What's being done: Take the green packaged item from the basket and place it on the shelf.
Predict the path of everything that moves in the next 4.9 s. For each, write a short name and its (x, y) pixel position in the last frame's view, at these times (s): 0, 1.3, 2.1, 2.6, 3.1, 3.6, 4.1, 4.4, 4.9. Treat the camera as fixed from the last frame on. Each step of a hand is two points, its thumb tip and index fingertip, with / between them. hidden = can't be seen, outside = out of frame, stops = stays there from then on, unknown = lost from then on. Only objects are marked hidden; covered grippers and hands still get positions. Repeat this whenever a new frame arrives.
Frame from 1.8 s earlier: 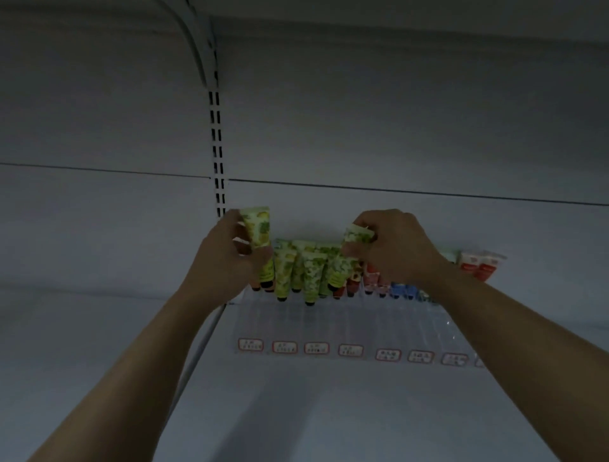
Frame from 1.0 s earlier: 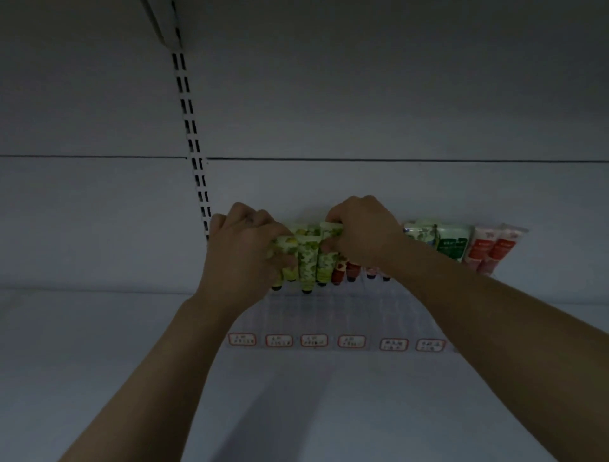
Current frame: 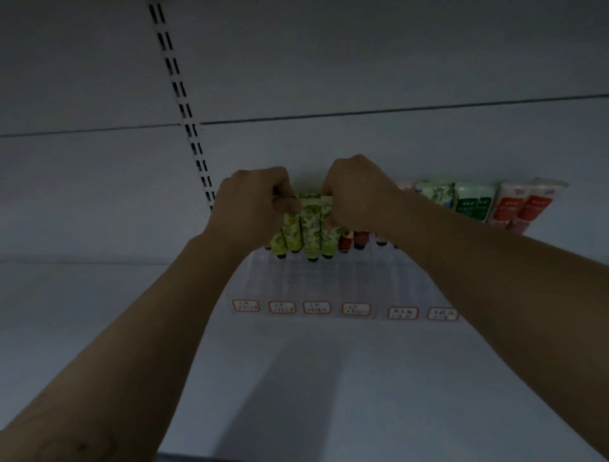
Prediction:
left hand: (289, 194)/(284, 201) (293, 213)/(270, 210) (298, 203)/(284, 206) (295, 216)/(284, 211) (293, 211)/(284, 211) (286, 210)/(279, 213) (296, 257)/(271, 196) outside outside
right hand: (326, 212)/(328, 201) (310, 213)/(331, 198) (311, 200)/(312, 202) (313, 207)/(323, 193) (310, 211)/(316, 211) (314, 211)/(316, 212) (337, 288)/(351, 227) outside outside

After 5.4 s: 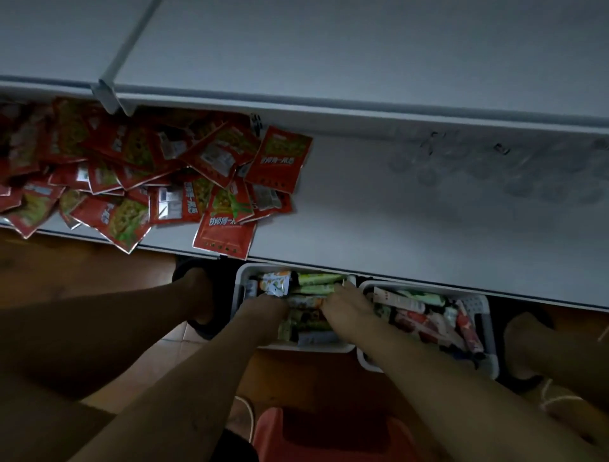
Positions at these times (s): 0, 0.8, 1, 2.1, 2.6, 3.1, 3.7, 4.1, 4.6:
yellow-green hand cream tube: hidden (282, 253) (284, 239) outside outside outside outside outside outside
green floral hand cream tube: hidden (327, 277) (335, 260) outside outside outside outside outside outside
left hand: (270, 320)/(283, 312) (291, 242)/(285, 255) (307, 249)/(286, 242) outside outside outside outside outside outside
right hand: (341, 310)/(339, 313) (329, 275)/(312, 256) (350, 269)/(319, 256) outside outside outside outside outside outside

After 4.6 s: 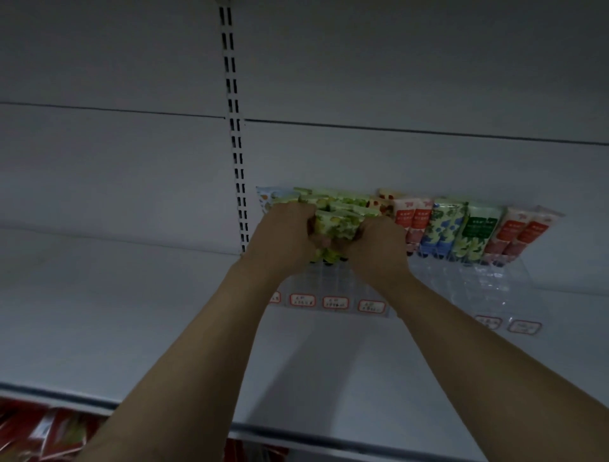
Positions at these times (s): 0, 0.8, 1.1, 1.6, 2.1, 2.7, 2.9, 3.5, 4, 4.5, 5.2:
green floral hand cream tube: (341, 233) (334, 242) (332, 245) (333, 245) (334, 240) (334, 238) (333, 238) (338, 239) stops
left hand: (327, 237)/(319, 231) (322, 231)/(315, 214) (319, 227)/(314, 215) (321, 225)/(314, 209) (314, 218)/(317, 213) (310, 219)/(312, 221) (307, 220)/(311, 222) (320, 217)/(320, 202) (358, 327)/(348, 286) outside outside
right hand: (328, 238)/(347, 249) (332, 245)/(334, 242) (332, 248)/(333, 251) (324, 246)/(328, 252) (336, 208)/(348, 214) (332, 211)/(343, 206) (334, 212)/(342, 208) (355, 231)/(358, 210) (398, 347)/(398, 314) outside outside

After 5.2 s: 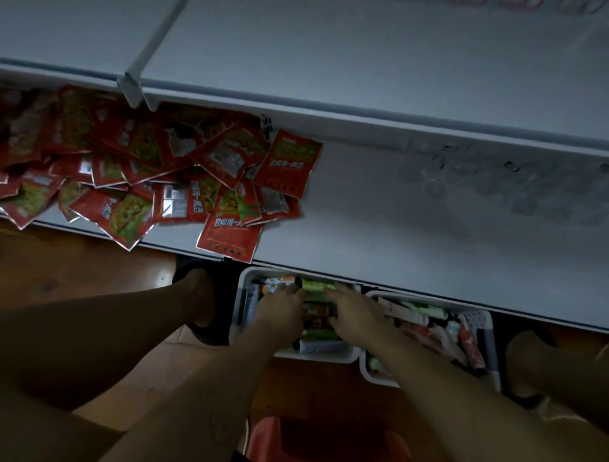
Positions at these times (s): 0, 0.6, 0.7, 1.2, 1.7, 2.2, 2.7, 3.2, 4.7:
yellow-green hand cream tube: hidden hidden hidden (322, 322) (330, 278) (368, 192) outside outside outside
green floral hand cream tube: hidden (324, 304) (324, 304) (351, 317) (358, 290) (388, 205) outside outside outside
left hand: (303, 317)/(303, 293) (299, 325)/(304, 291) (300, 326)/(309, 294) (316, 322)/(317, 304) (330, 272)/(324, 274) (388, 151)/(378, 174) outside outside outside
right hand: (331, 314)/(322, 287) (345, 325)/(338, 297) (344, 329)/(338, 291) (348, 329)/(343, 306) (358, 265)/(363, 282) (406, 168)/(392, 186) outside outside outside

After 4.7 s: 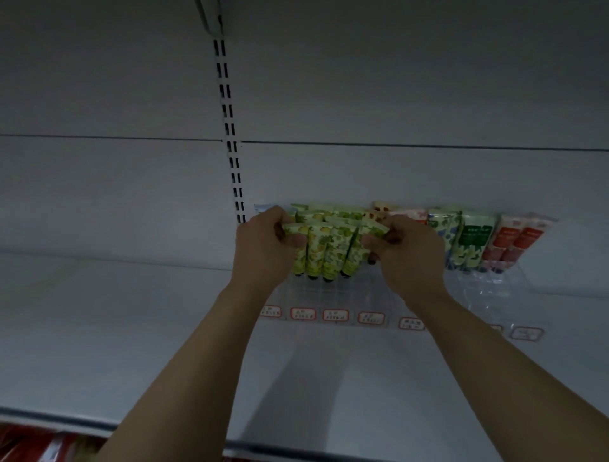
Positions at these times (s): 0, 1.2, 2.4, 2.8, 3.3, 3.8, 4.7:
yellow-green hand cream tube: (298, 248) (332, 247) (322, 248) (322, 249) hidden hidden hidden
green floral hand cream tube: (361, 247) (363, 246) (343, 252) (342, 253) (341, 257) (340, 259) (341, 263)
left hand: (300, 235)/(287, 235) (339, 225)/(335, 228) (319, 235)/(325, 237) (323, 234)/(326, 236) (321, 237)/(323, 237) (332, 242)/(323, 237) (327, 242)/(327, 229)
right hand: (368, 230)/(376, 218) (365, 228)/(374, 230) (346, 237)/(351, 234) (341, 235)/(329, 212) (343, 235)/(344, 234) (346, 236)/(337, 232) (347, 244)/(337, 233)

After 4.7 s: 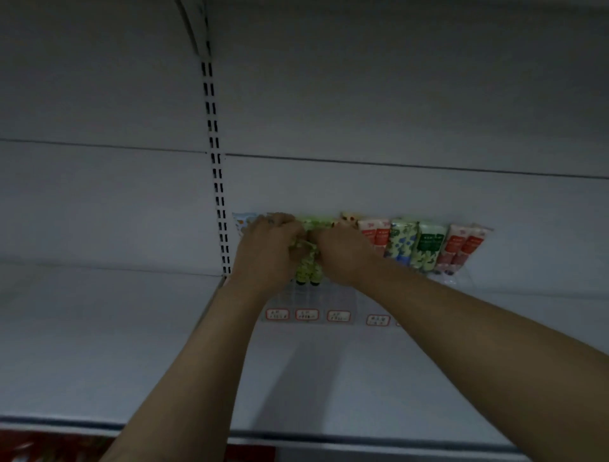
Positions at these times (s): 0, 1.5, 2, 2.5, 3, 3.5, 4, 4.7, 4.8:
yellow-green hand cream tube: hidden hidden outside outside outside (331, 377) (287, 276) (297, 266) (291, 265)
green floral hand cream tube: hidden hidden outside outside outside (402, 366) (373, 279) (345, 266) (346, 261)
left hand: (303, 248)/(304, 236) outside outside outside outside (349, 353)/(341, 336) (288, 257)/(272, 248) (299, 259)/(290, 248) (295, 256)/(286, 245)
right hand: (322, 250)/(313, 240) outside outside outside outside (395, 403)/(401, 383) (378, 272)/(362, 276) (335, 264)/(345, 268) (338, 257)/(346, 268)

